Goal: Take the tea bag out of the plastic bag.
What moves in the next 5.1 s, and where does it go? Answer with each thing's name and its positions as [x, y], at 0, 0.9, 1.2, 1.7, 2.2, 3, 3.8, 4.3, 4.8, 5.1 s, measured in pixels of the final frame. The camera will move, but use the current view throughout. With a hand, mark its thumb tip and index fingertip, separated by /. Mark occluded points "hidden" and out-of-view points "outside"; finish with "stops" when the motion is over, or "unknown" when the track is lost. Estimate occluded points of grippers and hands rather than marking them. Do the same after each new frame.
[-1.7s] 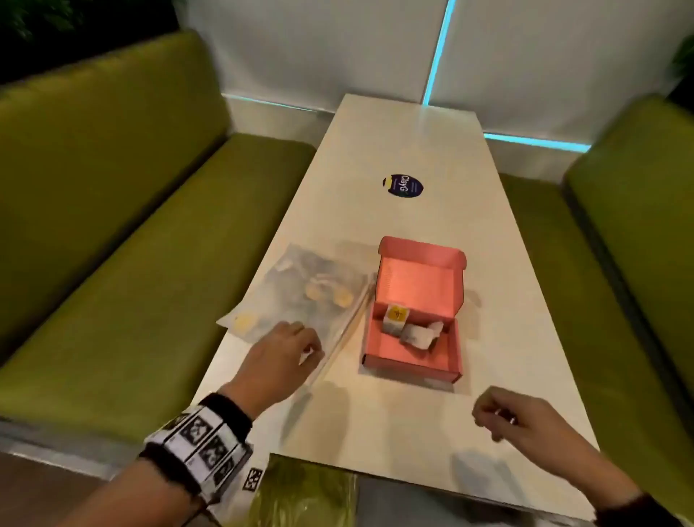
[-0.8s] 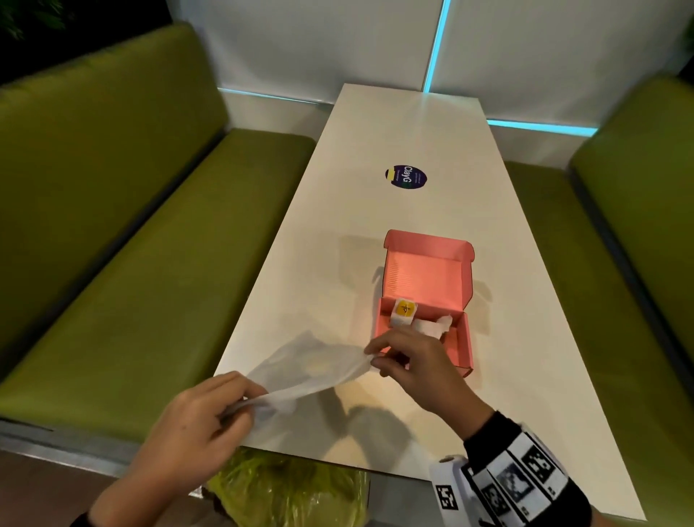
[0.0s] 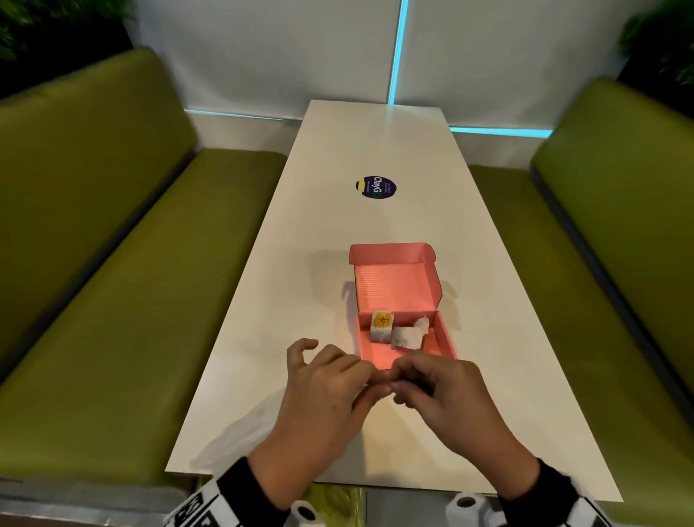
translucent plastic bag: [244, 435] [369, 402] [371, 402] [372, 408] [369, 393] [377, 412] [376, 420] [375, 419] [368, 409] [358, 401]
tangled bunch of tea bags: hidden hidden hidden hidden hidden hidden [383, 374] [381, 374] [380, 333] [387, 277]
left hand: [389, 390]/[374, 396] [330, 391]/[334, 367] [314, 379]/[335, 393] [340, 406]/[340, 408] [312, 455]/[362, 368] [335, 419]/[374, 342] [331, 403]/[360, 334] [333, 399]/[354, 325] [325, 390]/[347, 326] [320, 384]/[332, 312]
right hand: [390, 387]/[386, 390] [459, 373]/[459, 375] [464, 368]/[466, 371] [446, 374]/[440, 346] [386, 421]/[362, 405] [349, 421]/[349, 412] [392, 382]/[390, 373] [394, 374]/[384, 362] [385, 337]/[387, 330] [388, 285]/[400, 268]

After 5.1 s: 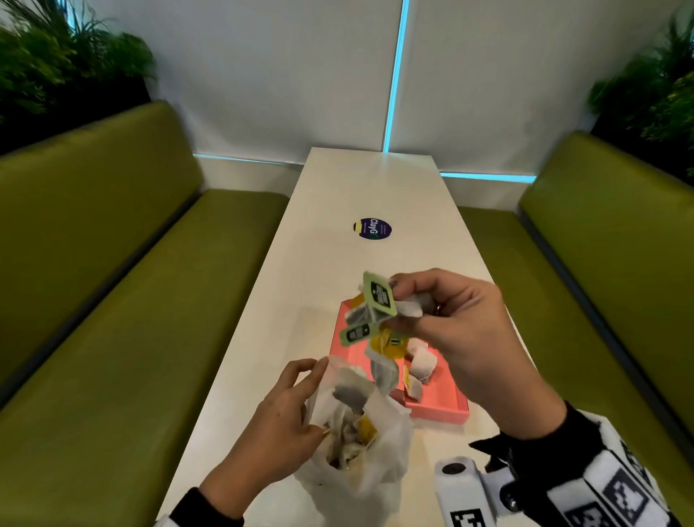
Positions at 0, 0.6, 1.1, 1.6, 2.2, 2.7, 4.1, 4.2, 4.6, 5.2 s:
translucent plastic bag: [356, 443] [317, 419] [250, 385] [277, 372] [265, 366] stops
pink cardboard box: [403, 367] [403, 367] [403, 367] [403, 367] [403, 367] [403, 367] [416, 388] [415, 388] [397, 381] [395, 377]
tangled bunch of tea bags: [382, 324] [421, 234] [439, 238] [478, 162] [496, 134] [465, 158] [482, 220] [483, 220] [480, 220] [493, 88]
left hand: [318, 426]/[330, 353] [272, 421]/[290, 348] [225, 373]/[198, 320] [291, 406]/[280, 359] [276, 415]/[273, 387] [323, 371]/[321, 348] [408, 457]/[391, 369] [403, 465]/[385, 368] [397, 464]/[382, 376] [397, 397]/[386, 344]
right hand: [384, 330]/[393, 317] [423, 232]/[446, 197] [454, 233]/[466, 202] [491, 151]/[515, 120] [502, 121]/[527, 86] [475, 147]/[497, 119] [491, 209]/[506, 184] [488, 209]/[507, 183] [486, 207]/[504, 182] [503, 64]/[518, 36]

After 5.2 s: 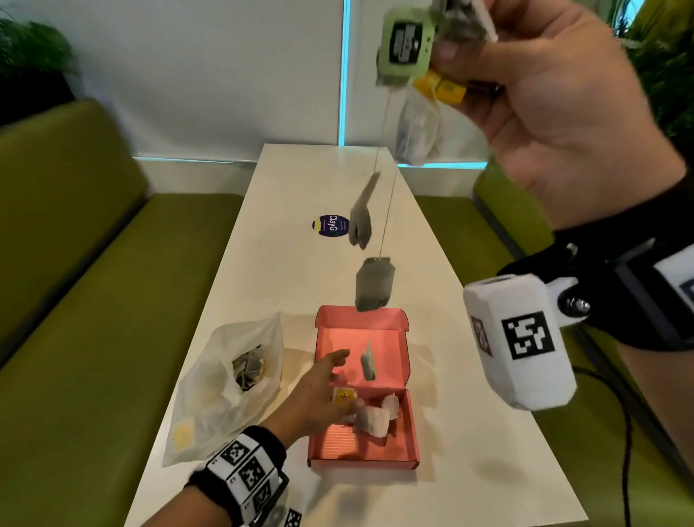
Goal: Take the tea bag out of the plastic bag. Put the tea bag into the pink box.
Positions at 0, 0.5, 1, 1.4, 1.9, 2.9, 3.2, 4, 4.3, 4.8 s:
tangled bunch of tea bags: [423, 76] [338, 275] [320, 378] [319, 406] [312, 419] [315, 441] stops
tea bag with yellow tag: [345, 400] [345, 400] [345, 400] [345, 400] [345, 400] [331, 407] [327, 409] [343, 401] stops
left hand: [363, 400]/[350, 347] [300, 322]/[354, 334] [333, 343]/[342, 350] [334, 397]/[333, 393] [326, 406]/[321, 409] [330, 432]/[326, 440] [330, 434]/[322, 443] [330, 439]/[329, 438] stops
right hand: [429, 49]/[443, 18] [345, 265]/[354, 239] [328, 398]/[329, 378] [371, 418]/[363, 416] [365, 392]/[355, 380] [346, 409]/[341, 407] [331, 395]/[327, 394] [359, 381]/[348, 373] [408, 436]/[390, 426] [374, 410]/[381, 421]

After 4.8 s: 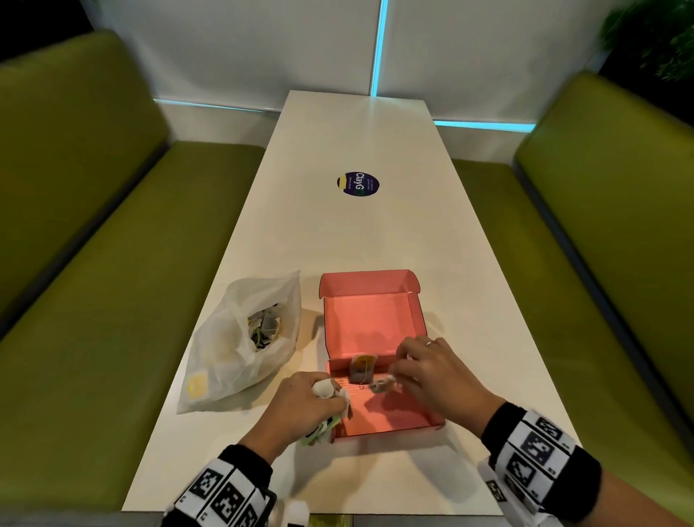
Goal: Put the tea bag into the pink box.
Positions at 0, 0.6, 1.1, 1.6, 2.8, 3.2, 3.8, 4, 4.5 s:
tangled bunch of tea bags: [326, 409] [328, 407] [332, 408] [330, 408] [329, 408] [328, 408] [331, 393] [338, 392] [331, 401]
tea bag with yellow tag: [382, 384] [391, 378] [372, 401] [366, 373] stops
tea bag with yellow tag: hidden hidden hidden hidden [389, 383] [370, 391] [370, 394] stops
left hand: [341, 407]/[343, 408] [346, 404]/[357, 394] [348, 407]/[355, 403] [346, 404]/[352, 405] [345, 401]/[352, 402] [343, 403]/[352, 404] [355, 378]/[356, 377] [359, 365]/[360, 375] [368, 393]/[370, 384]
right hand: [393, 383]/[399, 394] [403, 375]/[386, 365] [372, 392]/[365, 389] [368, 367]/[361, 353] [400, 409]/[405, 393] [371, 377]/[371, 374] [349, 398]/[350, 355] [356, 380]/[363, 364] [378, 344]/[386, 347]

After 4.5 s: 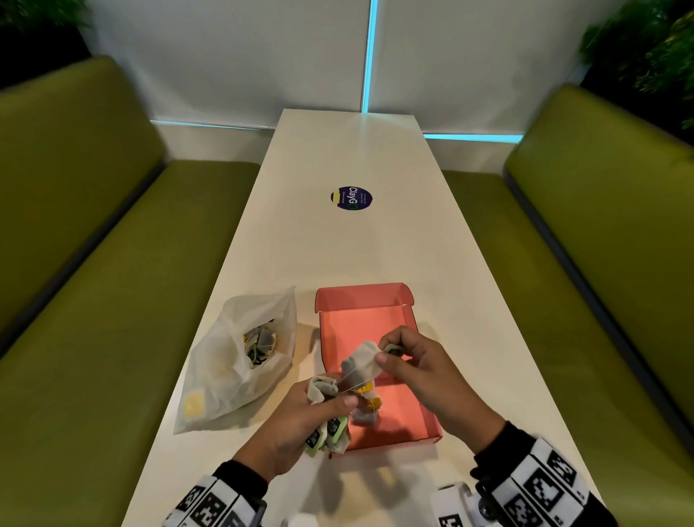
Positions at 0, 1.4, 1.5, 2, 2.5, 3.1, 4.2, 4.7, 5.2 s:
tangled bunch of tea bags: [326, 416] [324, 372] [324, 371] [313, 364] [308, 363] [321, 381] [327, 401] stops
tea bag with green tag: [362, 363] [365, 406] [380, 408] [423, 404] [422, 402] [422, 400] [409, 401] [410, 403] [412, 406]
left hand: [362, 407]/[365, 398] [346, 340]/[354, 354] [339, 338]/[355, 349] [339, 338]/[350, 324] [323, 340]/[334, 310] [346, 374]/[350, 365] [349, 407]/[362, 375] [346, 402]/[357, 410] [349, 403]/[376, 351]
right hand: [372, 358]/[379, 360] [379, 350]/[389, 368] [384, 352]/[388, 366] [377, 370]/[388, 338] [382, 363]/[394, 332] [389, 351]/[381, 359] [367, 375]/[363, 365] [368, 370]/[369, 368] [366, 360]/[377, 369]

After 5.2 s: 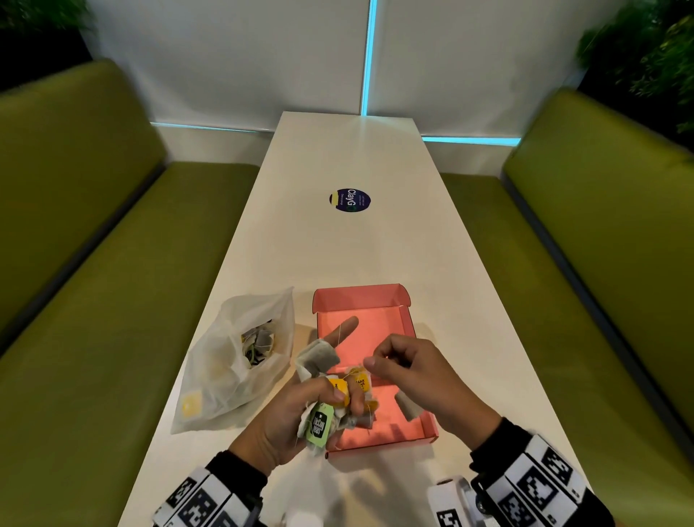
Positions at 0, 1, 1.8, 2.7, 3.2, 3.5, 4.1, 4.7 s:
tangled bunch of tea bags: [322, 398] [330, 402] [312, 394] [313, 378] [317, 387] [310, 386] [257, 305] [281, 314]
tea bag with green tag: [408, 404] [374, 417] [390, 402] [411, 371] [398, 337] [403, 342] [423, 315] [435, 323]
left hand: [344, 401]/[372, 350] [355, 412]/[372, 345] [335, 401]/[349, 325] [340, 347]/[328, 361] [336, 343]/[345, 361] [327, 336]/[326, 370] [272, 258]/[269, 280] [299, 279]/[304, 282]
right hand: [362, 359]/[373, 368] [371, 349]/[372, 351] [392, 339]/[376, 344] [385, 352]/[390, 348] [395, 276]/[407, 280] [415, 266]/[414, 265] [418, 346]/[418, 332] [418, 294]/[414, 302]

